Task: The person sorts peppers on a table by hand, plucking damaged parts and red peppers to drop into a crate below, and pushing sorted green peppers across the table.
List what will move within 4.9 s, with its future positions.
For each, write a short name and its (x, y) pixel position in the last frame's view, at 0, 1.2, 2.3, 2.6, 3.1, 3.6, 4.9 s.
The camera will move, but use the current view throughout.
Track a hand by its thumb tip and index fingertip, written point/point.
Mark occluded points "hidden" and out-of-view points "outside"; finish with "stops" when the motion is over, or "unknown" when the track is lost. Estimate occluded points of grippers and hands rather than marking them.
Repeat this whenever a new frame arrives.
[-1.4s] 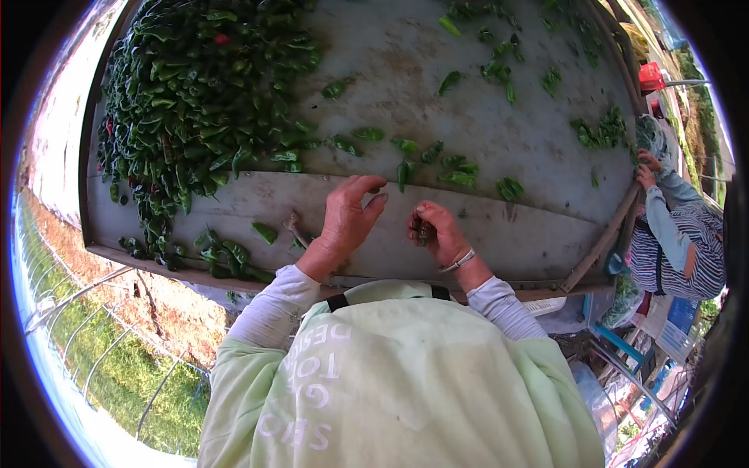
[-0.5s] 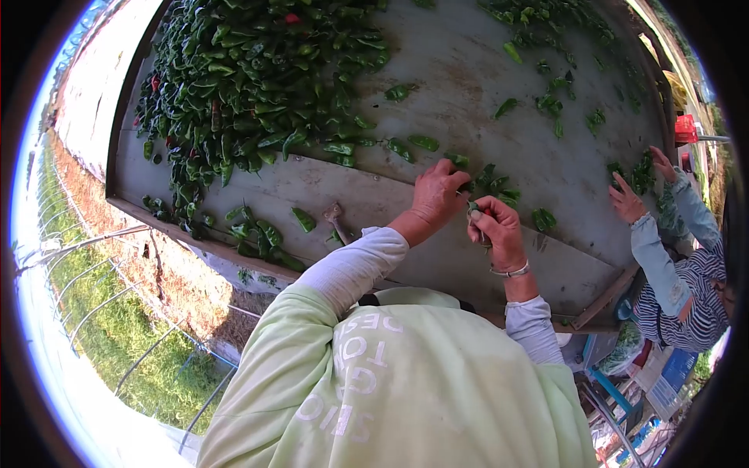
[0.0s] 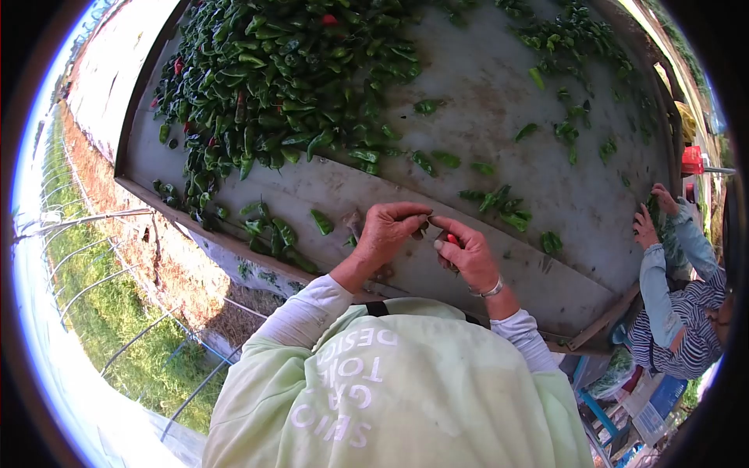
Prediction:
handful of red and green peppers: (449, 243) (505, 243) (513, 239) (540, 230) (497, 227) stops
cluster of green peppers: hidden hidden hidden hidden hidden (469, 140) (472, 165)
left hand: (420, 217)/(427, 211) (412, 182)/(407, 184) (316, 219)/(317, 218) (204, 250)/(182, 229) (371, 128)/(330, 85) (472, 183)/(472, 141) (333, 118)/(336, 113)
right hand: (440, 245)/(433, 229) (499, 234)/(498, 219) (500, 248)/(492, 233) (542, 209)/(542, 199) (490, 222)/(492, 216) stops

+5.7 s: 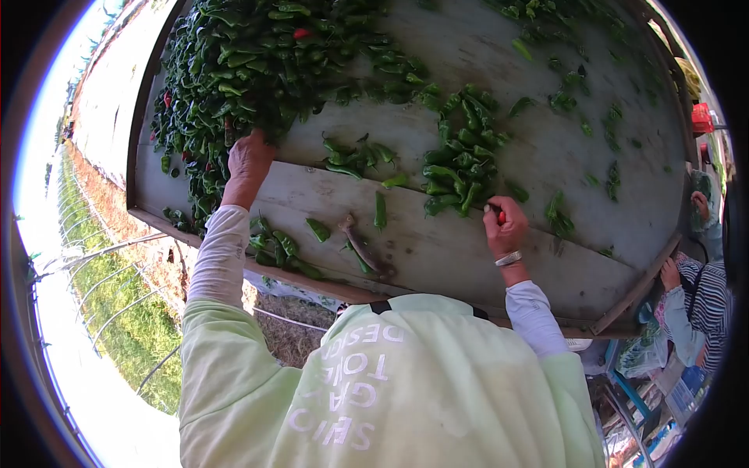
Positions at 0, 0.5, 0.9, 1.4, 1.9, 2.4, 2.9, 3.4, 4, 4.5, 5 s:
handful of red and green peppers: (500, 215) (500, 215) (499, 216) (499, 215) (500, 213) (499, 213) (499, 213) (497, 211) (461, 203) (424, 195) (510, 169)
small red pepper: (263, 154) (263, 154) (301, 161) (315, 173) (332, 186) hidden hidden hidden hidden hidden hidden
cluster of green peppers: (463, 152) (463, 152) (463, 152) (463, 152) (463, 152) (463, 152) (463, 152) (463, 152) (463, 152) (463, 152) (494, 122)
left hand: (271, 148)/(262, 140) (286, 141)/(284, 130) (305, 166)/(302, 151) (358, 191)/(365, 170) (352, 158)/(349, 161) (352, 156)/(354, 148) (362, 137)/(364, 128) (239, 217)/(240, 213) (253, 220)/(250, 216) (324, 156)/(324, 148) (223, 210)/(223, 208)
right hand: (491, 208)/(493, 204) (491, 209)/(492, 204) (491, 209)/(492, 203) (492, 207)/(493, 202) (491, 209)/(492, 204) (492, 207)/(493, 202) (492, 206)/(493, 202) (493, 207)/(493, 201) (383, 176)/(377, 172) (412, 201)/(405, 190) (507, 160)/(500, 137)

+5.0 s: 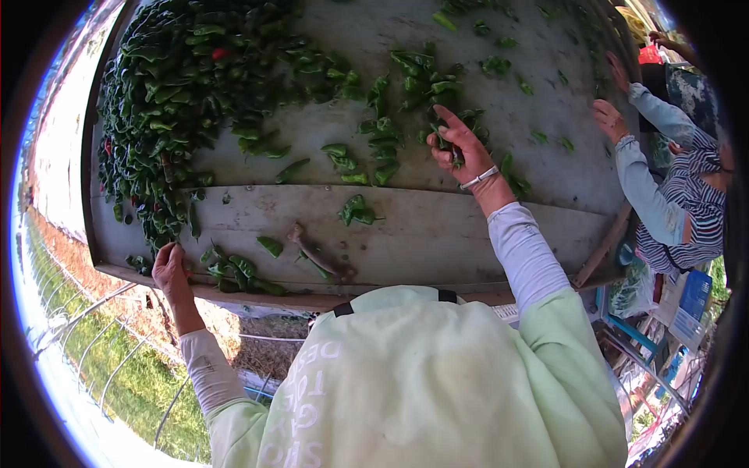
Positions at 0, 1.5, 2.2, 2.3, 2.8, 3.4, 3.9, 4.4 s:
handful of red and green peppers: (448, 143) (452, 170) (425, 180) (423, 179) (424, 180) (463, 209) (473, 222) hidden
bright red pepper: (219, 54) (219, 54) (311, 113) (318, 122) (337, 124) (332, 158) (397, 176) hidden
small red pepper: hidden hidden hidden hidden hidden (317, 178) (387, 194) hidden
cluster of green peppers: (421, 99) (396, 111) stops
left hand: (177, 247)/(177, 245) (285, 116)/(286, 93) (292, 108)/(289, 97) (298, 121)/(296, 108) (319, 126)/(330, 106) (307, 141)/(327, 142) (382, 150)/(409, 160) (482, 243)/(475, 197)
right hand: (443, 134)/(432, 113) (454, 165)/(443, 153) (425, 181)/(417, 174) (425, 181)/(417, 174) (423, 181)/(415, 176) (474, 192)/(455, 185) (504, 203)/(473, 190) (475, 189)/(448, 179)

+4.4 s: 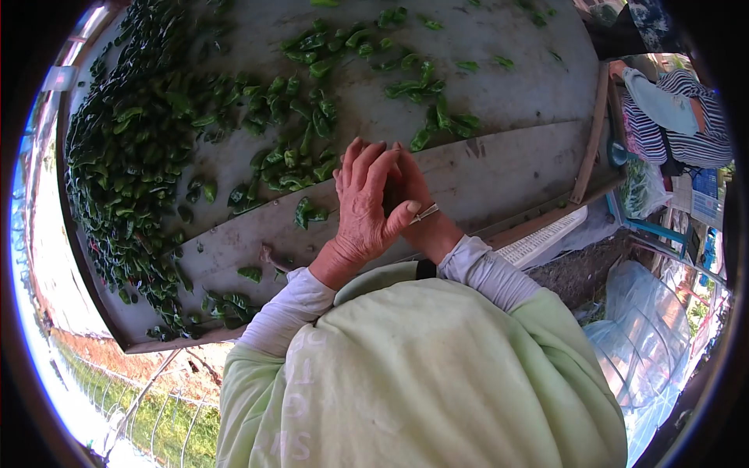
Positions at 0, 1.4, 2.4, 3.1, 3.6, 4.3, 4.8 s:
cluster of green peppers: (310, 111) (310, 111) (390, 69) (403, 70) (402, 72) (394, 52) (400, 56)
left hand: (417, 198)/(393, 154) (255, 204)/(206, 185) (325, 68)/(291, 40) (260, 89)/(253, 75) (218, 136)/(207, 127) (310, 164)/(315, 155) (270, 162)/(270, 158)
right hand: (401, 145)/(368, 148) (456, 168)/(453, 143) (428, 74)/(439, 51) (422, 78)/(428, 53) (422, 77)/(428, 51) (370, 109)/(356, 70) (390, 133)/(380, 123)

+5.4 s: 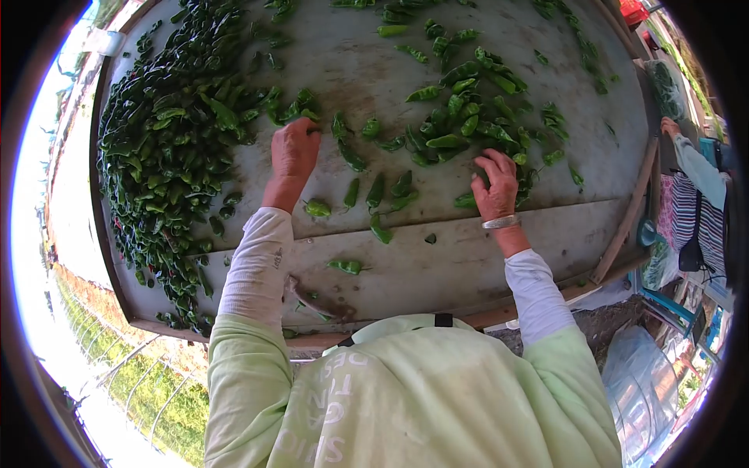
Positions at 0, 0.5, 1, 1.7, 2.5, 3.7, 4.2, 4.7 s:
cluster of green peppers: (474, 115) (479, 110) (505, 97) (515, 92) (536, 117) (536, 117) (546, 58) (414, 37)
left hand: (313, 133)/(313, 124) (331, 125)/(337, 116) (347, 128)/(349, 125) (283, 152)/(283, 149) (289, 159)/(287, 153) (286, 163)/(284, 154) (290, 161)/(286, 155) (293, 157)/(290, 152)
right hand: (479, 178)/(479, 161) (441, 175)/(434, 156) (493, 140)/(492, 124) (491, 114)/(497, 107) (382, 198)/(361, 170) (521, 205)/(557, 174) (508, 99)/(531, 80) (484, 122)/(485, 89)

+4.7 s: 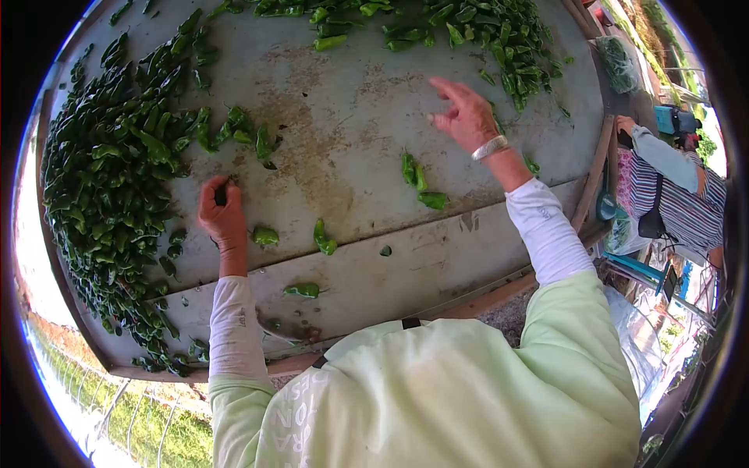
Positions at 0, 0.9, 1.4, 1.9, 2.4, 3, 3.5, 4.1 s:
cluster of green peppers with a red one: hidden (149, 337) (143, 327) (172, 229) (183, 283) stops
left hand: (231, 185)/(227, 180) (195, 392)/(173, 407) (153, 333)/(145, 344) (187, 232)/(164, 238) (236, 376)/(187, 358) (194, 339)/(164, 325) (216, 370)/(201, 359) (249, 362)/(221, 347)
right hand: (433, 124)/(433, 87) (408, 191)/(406, 165) stops

